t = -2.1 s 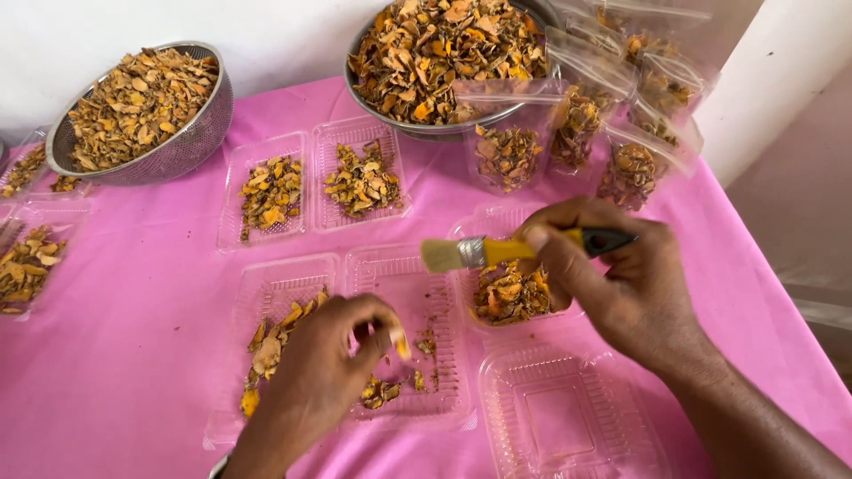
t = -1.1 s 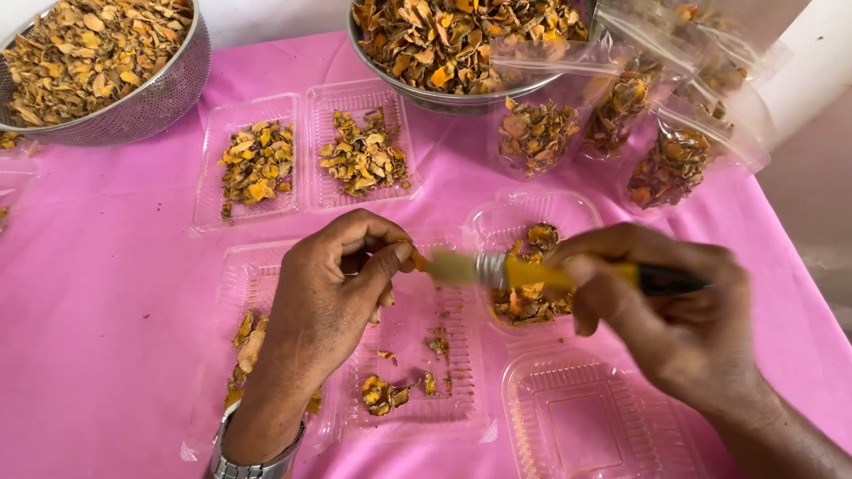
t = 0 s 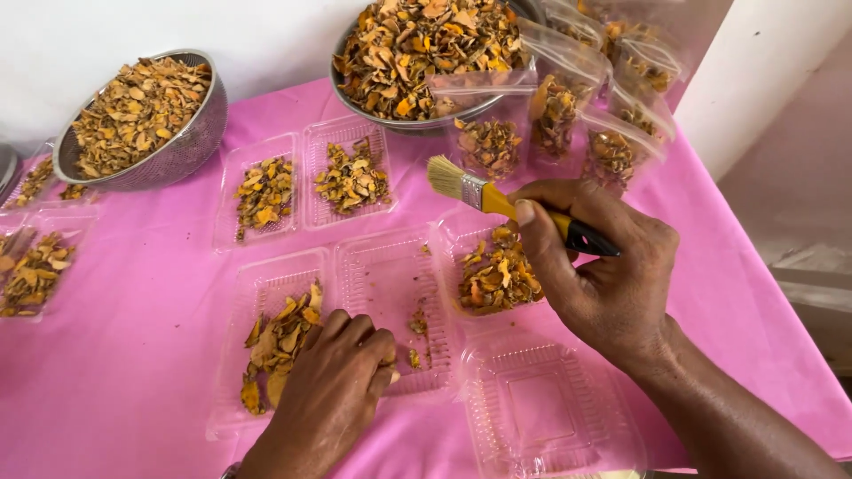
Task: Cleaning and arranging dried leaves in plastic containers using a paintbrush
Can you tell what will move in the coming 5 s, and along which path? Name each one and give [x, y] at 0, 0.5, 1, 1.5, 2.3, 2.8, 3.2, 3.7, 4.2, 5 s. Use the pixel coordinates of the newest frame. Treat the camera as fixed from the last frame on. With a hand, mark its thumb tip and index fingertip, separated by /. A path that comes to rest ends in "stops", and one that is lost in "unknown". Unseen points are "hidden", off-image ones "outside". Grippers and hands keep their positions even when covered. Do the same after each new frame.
yellow and black paintbrush: [510, 206] [459, 264] [444, 273] [465, 267] [513, 204] [443, 285] [450, 282] [522, 194] [510, 212] [475, 243]
brown dried leaf piece: hidden [357, 304] [363, 291] [370, 271] hidden hidden hidden hidden hidden hidden
small yellow dried leaf piece: [413, 358] [413, 358] [413, 358] [413, 358] [416, 361] [351, 286] [359, 290] hidden hidden hidden
small orange dried leaf piece: [371, 342] [371, 342] [371, 342] [371, 342] [371, 342] [371, 342] [371, 342] hidden hidden [395, 280]
left hand: [387, 376]/[386, 362] [350, 300]/[362, 292] [358, 289]/[369, 279] [365, 273]/[368, 272] [414, 362]/[406, 344] [359, 289]/[360, 279] [365, 278]/[366, 271] [429, 288]/[433, 287] [412, 328]/[413, 328] [392, 275]/[399, 268]
right hand: [527, 208]/[519, 199] [474, 260]/[461, 257] [460, 288]/[442, 271] [486, 263]/[468, 263] [531, 199]/[520, 193] [465, 291]/[448, 280] [470, 274]/[454, 273] [542, 180]/[530, 192] [527, 195]/[514, 203] [499, 229]/[486, 240]

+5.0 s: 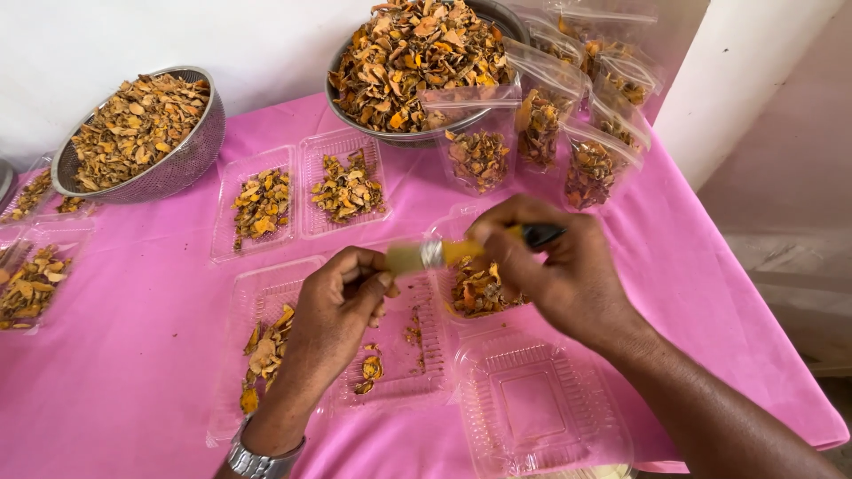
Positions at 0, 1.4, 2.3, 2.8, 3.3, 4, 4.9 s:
yellow and black paintbrush: [467, 247] [475, 238] [442, 284] [519, 186] [494, 216] [484, 231] [451, 263]
round yellow dried leaf piece: [371, 367] [375, 347] [370, 309] hidden hidden hidden hidden
brown dried leaf piece: [362, 386] [362, 386] [362, 386] [366, 391] [369, 395] [373, 373] [370, 282]
left hand: [389, 281]/[396, 274] [367, 348]/[382, 344] [366, 302]/[373, 300] [468, 267]/[481, 273] [370, 392]/[361, 383] [365, 379]/[362, 367] [371, 290]/[375, 283]
right hand: [489, 233]/[478, 245] [488, 222]/[476, 232] [455, 280]/[442, 277] [543, 173]/[530, 180] [514, 203]/[505, 211] [498, 221]/[489, 221] [473, 256]/[460, 256]

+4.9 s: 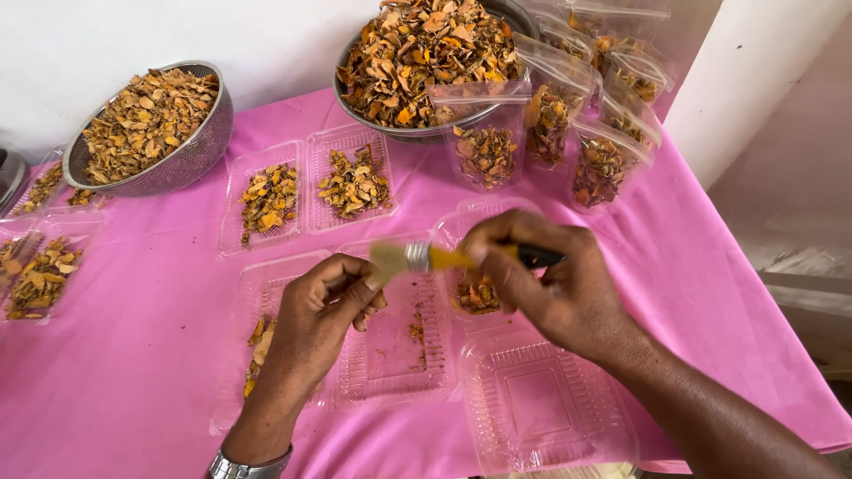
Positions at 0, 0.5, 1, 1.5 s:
yellow and black paintbrush: [459, 258] [501, 194] [424, 266] [401, 315]
left hand: [377, 285]/[382, 278] [461, 264]/[465, 252] [302, 213]/[298, 229] [403, 250]/[347, 199]
right hand: [481, 251]/[468, 252] [516, 198]/[508, 189] [445, 297]/[425, 262] [422, 353]/[402, 329]

